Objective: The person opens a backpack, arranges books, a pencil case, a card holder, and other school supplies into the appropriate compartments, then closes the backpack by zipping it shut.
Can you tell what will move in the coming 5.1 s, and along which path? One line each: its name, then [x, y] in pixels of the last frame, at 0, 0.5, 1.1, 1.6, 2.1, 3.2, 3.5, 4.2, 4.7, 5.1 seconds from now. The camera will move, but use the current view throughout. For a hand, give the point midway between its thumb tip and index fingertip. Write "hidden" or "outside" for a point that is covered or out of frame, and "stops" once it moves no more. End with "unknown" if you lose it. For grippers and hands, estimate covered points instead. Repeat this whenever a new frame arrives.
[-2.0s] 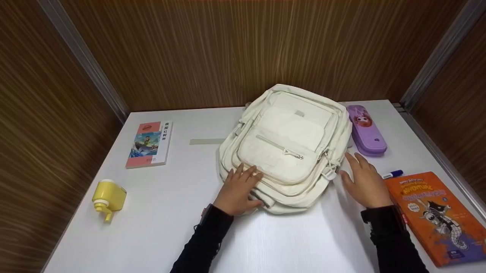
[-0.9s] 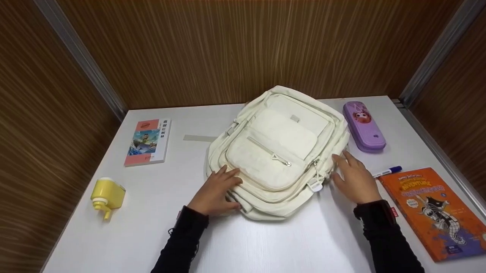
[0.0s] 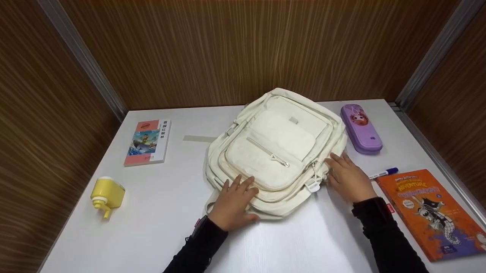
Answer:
cream backpack: [278, 153] [275, 152] [272, 151] [272, 150] [272, 151] [272, 150] [272, 151] [267, 150] [267, 151] [261, 150]
left hand: [263, 202] [252, 198] [245, 195] [245, 194] [245, 195] [245, 192] [246, 193] [251, 195] [241, 195] [247, 199]
right hand: [331, 165] [327, 171] [328, 183] [321, 188] [319, 188] [311, 196] [309, 198] [301, 199] [314, 194] [312, 197]

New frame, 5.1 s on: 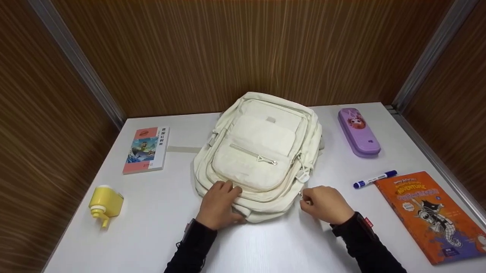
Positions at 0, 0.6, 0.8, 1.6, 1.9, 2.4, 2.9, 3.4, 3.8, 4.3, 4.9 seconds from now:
left hand: [246, 205] [249, 206] [250, 207] [259, 208] [254, 203] [228, 192] [229, 197] [231, 200] [234, 202] [236, 203] [242, 206]
right hand: [311, 202] [297, 214] [293, 218] [279, 220] [292, 212] [306, 204] [313, 200] [308, 207] [300, 210] [290, 212] [287, 210]

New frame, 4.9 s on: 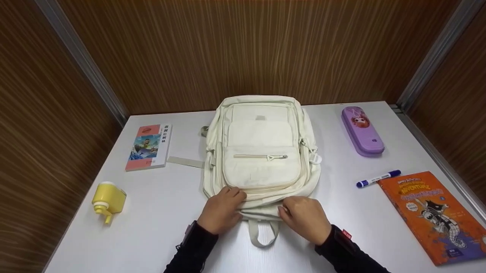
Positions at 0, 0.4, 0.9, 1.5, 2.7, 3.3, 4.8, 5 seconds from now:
left hand: [244, 204] [255, 208] [260, 208] [229, 188] [235, 195] [238, 196] [248, 202] [244, 204]
right hand: [289, 208] [281, 210] [283, 209] [296, 204] [298, 203] [293, 207] [275, 213] [283, 209]

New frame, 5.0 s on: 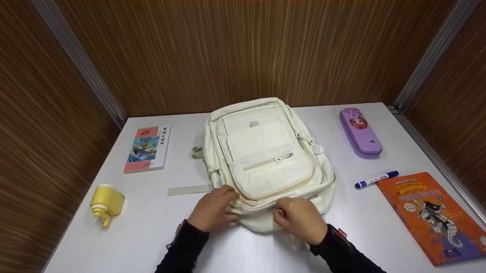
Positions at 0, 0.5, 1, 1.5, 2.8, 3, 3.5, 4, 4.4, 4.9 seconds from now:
cream backpack: [265, 161] [265, 161] [260, 161] [256, 160] [256, 159] [256, 159] [256, 161] [255, 160] [252, 159] [251, 158]
left hand: [243, 205] [235, 199] [235, 204] [243, 204] [247, 203] [248, 202] [228, 192] [229, 186] [233, 189] [236, 189]
right hand: [282, 211] [294, 203] [296, 203] [292, 210] [273, 220] [274, 218] [296, 205] [307, 199] [309, 201] [297, 211]

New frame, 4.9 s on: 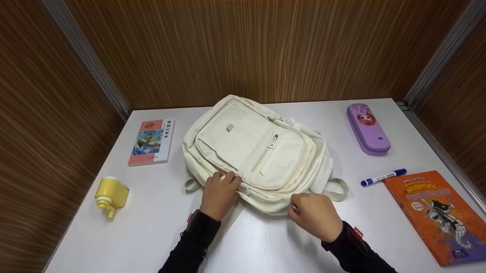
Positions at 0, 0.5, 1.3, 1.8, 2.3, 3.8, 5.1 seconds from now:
left hand: [240, 184] [246, 186] [240, 188] [241, 188] [239, 189] [247, 191] [258, 196]
right hand: [302, 208] [286, 218] [291, 211] [278, 215] [269, 214] [257, 206] [324, 169]

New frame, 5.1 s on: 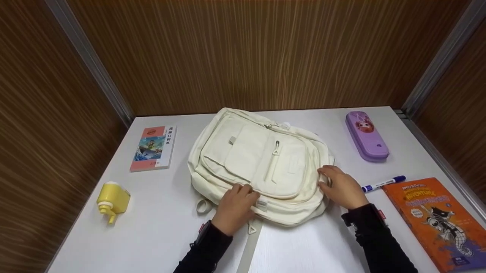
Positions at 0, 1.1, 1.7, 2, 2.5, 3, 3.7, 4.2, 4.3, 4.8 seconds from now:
cream backpack: [260, 164] [265, 163] [265, 164] [266, 164] [269, 162] [273, 161] [278, 156] stops
left hand: [259, 202] [242, 189] [275, 220] [275, 220] [268, 215] [257, 206] [240, 191] [242, 191] [245, 193] [256, 197]
right hand: [323, 175] [316, 197] [325, 172] [325, 173] [326, 178] [323, 187] [314, 197] [305, 193] [302, 190] [290, 193]

